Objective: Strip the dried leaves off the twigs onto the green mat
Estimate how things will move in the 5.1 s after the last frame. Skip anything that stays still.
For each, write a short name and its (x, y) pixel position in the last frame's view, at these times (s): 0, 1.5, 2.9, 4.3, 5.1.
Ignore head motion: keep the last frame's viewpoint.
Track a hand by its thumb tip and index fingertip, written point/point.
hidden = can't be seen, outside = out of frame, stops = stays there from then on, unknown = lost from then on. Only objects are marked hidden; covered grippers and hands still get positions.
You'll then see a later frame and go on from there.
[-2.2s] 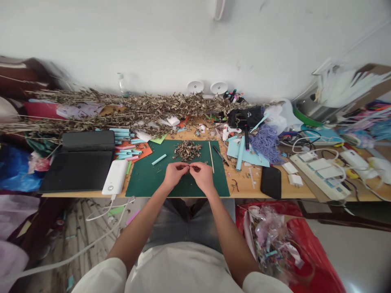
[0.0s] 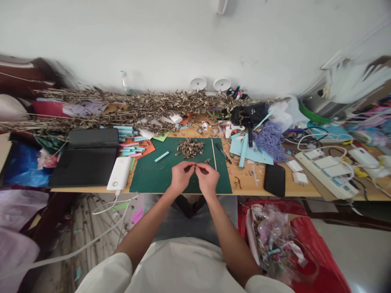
small dried twig piece: (195, 164) (202, 160) (198, 162) (210, 162) hidden
left hand: (195, 166)/(197, 164) (200, 167)/(204, 159) (198, 164)/(197, 162) (208, 169)/(211, 164) (188, 153)/(188, 142)
right hand: (196, 166)/(195, 165) (204, 162)/(201, 160) (200, 164)/(198, 163) (216, 161)/(210, 160) (195, 148)/(192, 145)

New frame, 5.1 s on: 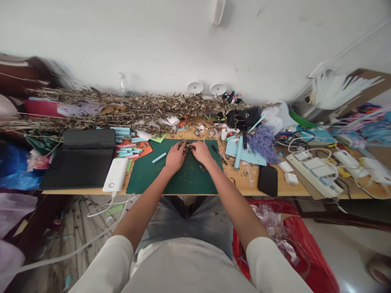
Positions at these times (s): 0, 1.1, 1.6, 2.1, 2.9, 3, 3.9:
small dried twig piece: hidden (198, 137) (199, 138) (187, 149) (185, 153) stops
left hand: (185, 154)/(186, 143) (194, 157)/(197, 151) (193, 150)/(195, 144) (189, 152)/(188, 145) (185, 154)/(188, 152) (188, 155)/(189, 152) (187, 158)/(187, 154)
right hand: (192, 149)/(189, 147) (198, 136)/(198, 135) (199, 137)/(199, 136) (189, 147)/(187, 146) (188, 156)/(184, 152) (188, 156)/(183, 153) (188, 156)/(188, 156)

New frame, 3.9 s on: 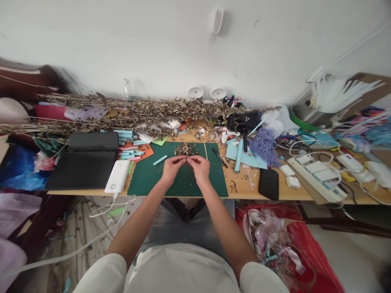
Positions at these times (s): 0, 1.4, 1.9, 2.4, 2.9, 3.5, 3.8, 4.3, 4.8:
small dried twig piece: (186, 158) (190, 164) (191, 167) (197, 166) (196, 167) (197, 165) stops
left hand: (187, 161)/(187, 157) (190, 166)/(191, 168) (191, 166)/(192, 167) (198, 167)/(198, 168) (193, 170)/(197, 169) (197, 168)/(200, 166) (198, 168)/(199, 168) (198, 164)/(197, 163) (200, 167)/(200, 164)
right hand: (188, 159)/(188, 158) (192, 165)/(190, 166) (205, 169)/(200, 170) (199, 168)/(196, 167) (198, 169)/(195, 169) (201, 168)/(198, 163) (202, 168)/(199, 167) (205, 166)/(202, 165) (202, 166)/(200, 165)

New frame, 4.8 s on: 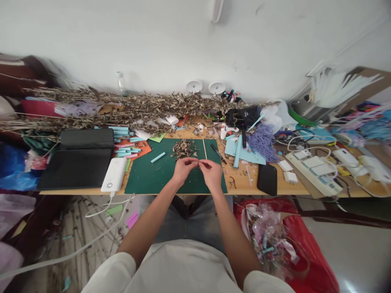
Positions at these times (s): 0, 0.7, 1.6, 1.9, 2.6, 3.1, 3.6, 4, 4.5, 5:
small dried twig piece: hidden hidden hidden hidden hidden hidden hidden (195, 150) (191, 157) (189, 159)
left hand: (199, 164)/(198, 161) (198, 164)/(200, 161) (198, 163)/(198, 160) (198, 165)/(199, 162) (196, 165)/(197, 162) (194, 165)/(199, 165) (195, 166)/(199, 163) (190, 163)/(195, 161) (193, 162)/(192, 155) (189, 161)/(188, 155)
right hand: (200, 163)/(198, 161) (200, 164)/(198, 161) (202, 164)/(199, 161) (201, 164)/(198, 164) (198, 165)/(194, 164) (201, 165)/(198, 165) (201, 155)/(200, 154) (196, 151)/(193, 149) (192, 157)/(192, 155) (191, 162)/(188, 160)

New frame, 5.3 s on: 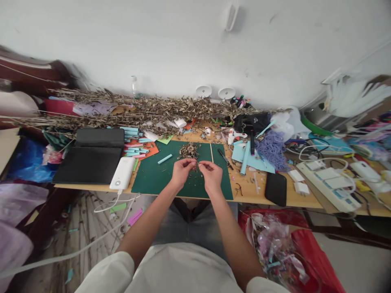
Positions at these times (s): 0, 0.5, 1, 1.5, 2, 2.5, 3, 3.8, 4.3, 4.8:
left hand: (198, 163)/(197, 161) (200, 165)/(199, 162) (200, 166)/(199, 162) (198, 162)/(196, 161) (199, 166)/(198, 164) (197, 164)/(196, 163) (197, 170)/(202, 167) (185, 160)/(186, 159) (184, 152)/(184, 149) (193, 154)/(196, 150)
right hand: (200, 164)/(199, 163) (200, 165)/(198, 164) (202, 165)/(199, 162) (202, 163)/(202, 162) (199, 167)/(198, 165) (208, 163)/(208, 162) (217, 163)/(211, 163) (194, 157)/(192, 155) (197, 153)/(197, 146) (200, 153)/(197, 150)

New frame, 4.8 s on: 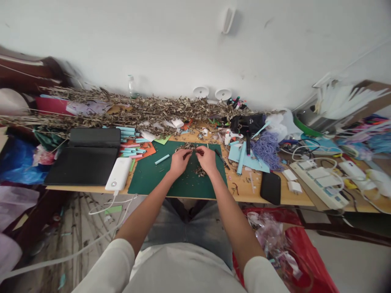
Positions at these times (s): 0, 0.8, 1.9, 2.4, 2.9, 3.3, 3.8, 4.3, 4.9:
small dried twig piece: (193, 150) (191, 150) (189, 164) (192, 167) (194, 169) (191, 171) (195, 169) (189, 165) (194, 165)
left hand: (191, 154)/(193, 151) (191, 151)/(192, 149) (188, 166)/(187, 163) (193, 169)/(192, 165) (193, 171)/(193, 167) (191, 172)/(190, 169) (195, 173)/(193, 168) (190, 166)/(190, 164) (195, 166)/(194, 164)
right hand: (197, 153)/(195, 150) (194, 153)/(193, 149) (192, 167)/(189, 163) (193, 171)/(192, 168) (195, 172)/(193, 171) (195, 173)/(190, 171) (196, 172)/(194, 171) (201, 169)/(198, 169) (197, 168)/(194, 165)

